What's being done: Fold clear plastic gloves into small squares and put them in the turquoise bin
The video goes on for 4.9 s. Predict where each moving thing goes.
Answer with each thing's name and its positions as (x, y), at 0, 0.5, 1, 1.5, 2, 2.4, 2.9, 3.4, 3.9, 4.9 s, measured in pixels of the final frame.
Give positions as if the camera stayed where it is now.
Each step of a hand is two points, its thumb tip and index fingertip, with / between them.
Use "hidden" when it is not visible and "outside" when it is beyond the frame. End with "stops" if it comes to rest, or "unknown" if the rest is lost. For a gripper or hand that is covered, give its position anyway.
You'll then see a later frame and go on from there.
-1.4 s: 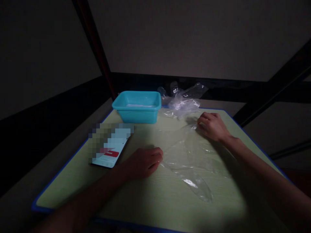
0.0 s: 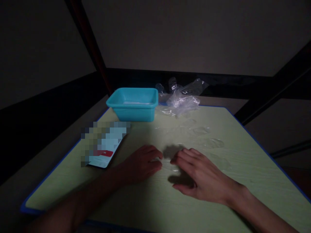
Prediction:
left hand: (160, 164)/(158, 168) (160, 163)/(160, 166) (157, 156)/(160, 160) (153, 156)/(157, 151) (160, 166)/(167, 155) (166, 196)/(174, 156) (165, 196)/(173, 158) (161, 168)/(167, 146) (158, 163)/(167, 147) (185, 157)/(184, 139)
right hand: (173, 184)/(171, 169) (186, 173)/(179, 171) (192, 155)/(187, 151) (191, 152)/(185, 144) (177, 174)/(173, 149) (172, 192)/(170, 152) (172, 190)/(169, 152) (173, 196)/(168, 155) (177, 208)/(168, 163) (188, 127)/(191, 127)

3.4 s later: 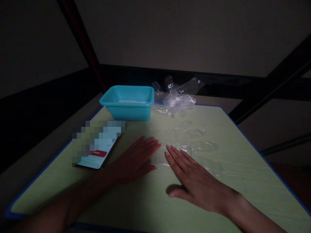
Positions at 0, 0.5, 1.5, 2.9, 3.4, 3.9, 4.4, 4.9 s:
clear plastic glove: (177, 143) (177, 143) (180, 149) (180, 154) (180, 154) (180, 154) (178, 154) (177, 154)
left hand: (156, 168)/(162, 146) (153, 162)/(162, 146) (180, 156)/(180, 138) (179, 155)/(178, 142) (179, 154)/(178, 141) (179, 154)/(178, 142) (159, 136)/(163, 128) (160, 143)/(156, 144)
right hand: (168, 195)/(163, 154) (171, 208)/(163, 163) (184, 126)/(187, 126) (192, 146)/(188, 140) (186, 149)/(183, 137) (199, 140)/(194, 142) (206, 132)/(206, 136) (209, 133)/(205, 134)

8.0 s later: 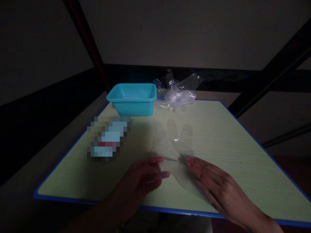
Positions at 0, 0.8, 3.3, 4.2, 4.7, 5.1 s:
clear plastic glove: (172, 162) (171, 166) (176, 168) (175, 169) (175, 169) (174, 161)
left hand: (158, 168)/(160, 163) (150, 165)/(154, 158) (159, 202)/(174, 155) (161, 171)/(171, 164) (155, 165)/(162, 161) (155, 159)/(161, 161)
right hand: (201, 181)/(184, 164) (204, 195)/(191, 175) (220, 217)/(204, 210) (206, 183)/(193, 172) (204, 182)/(187, 170) (205, 176)/(190, 167)

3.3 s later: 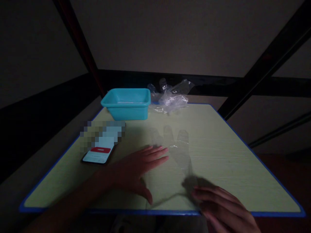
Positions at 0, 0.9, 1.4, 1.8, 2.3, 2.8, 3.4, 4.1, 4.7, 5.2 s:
clear plastic glove: (169, 170) (169, 171) (169, 171) (168, 163) (169, 149) (169, 147) (169, 144) (168, 143) (167, 142) (168, 140)
left hand: (154, 205)/(168, 158) (156, 174)/(166, 166) (150, 168)/(157, 164) (149, 162)/(155, 164) (151, 149)/(149, 156) (150, 146)/(149, 148) (148, 149)/(151, 139) (148, 147)/(150, 132) (149, 147)/(150, 131) (151, 147)/(148, 133)
right hand: (210, 214)/(196, 209) (198, 183)/(186, 173) (196, 181)/(181, 172) (197, 176)/(183, 168) (185, 147)/(189, 159) (182, 143)/(185, 149) (183, 141)/(185, 146) (185, 143)/(188, 137) (184, 142)/(186, 137) (185, 144)/(190, 134)

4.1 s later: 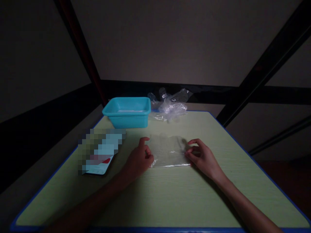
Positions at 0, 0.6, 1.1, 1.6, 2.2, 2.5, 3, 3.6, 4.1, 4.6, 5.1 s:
left hand: (149, 156)/(151, 141) (149, 156)/(151, 139) (151, 156)/(149, 142) (150, 158)/(149, 141) (150, 158)/(150, 140) (149, 157)/(153, 142) (164, 177)/(170, 156) (166, 189)/(169, 161) (165, 192)/(168, 165) (150, 188)/(157, 164) (151, 174)/(158, 151)
right hand: (186, 152)/(188, 146) (185, 151)/(186, 146) (186, 153)/(191, 142) (186, 155)/(187, 146) (187, 155)/(185, 149) (187, 156)/(183, 151) (171, 184)/(169, 158) (170, 191)/(168, 161) (175, 192)/(170, 165) (186, 191)/(178, 166) (188, 169)/(178, 155)

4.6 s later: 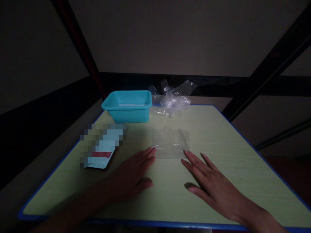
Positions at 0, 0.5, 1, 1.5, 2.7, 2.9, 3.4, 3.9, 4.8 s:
clear plastic glove: (171, 144) (171, 144) (171, 144) (170, 141) (176, 165) (171, 161) (169, 161) (172, 156) (166, 165)
left hand: (151, 182)/(158, 160) (152, 169)/(160, 146) (157, 163)/(162, 151) (156, 156)/(158, 155) (154, 142)/(149, 143) (154, 144)/(149, 144) (152, 145)/(149, 138) (146, 138)/(142, 132) (142, 135)/(142, 131)
right hand: (188, 187)/(180, 161) (190, 165)/(180, 150) (194, 158)/(178, 151) (186, 153)/(187, 158) (191, 140)/(194, 148) (182, 145)/(186, 150) (184, 148)/(181, 147) (186, 144)/(185, 144) (174, 166)/(165, 143)

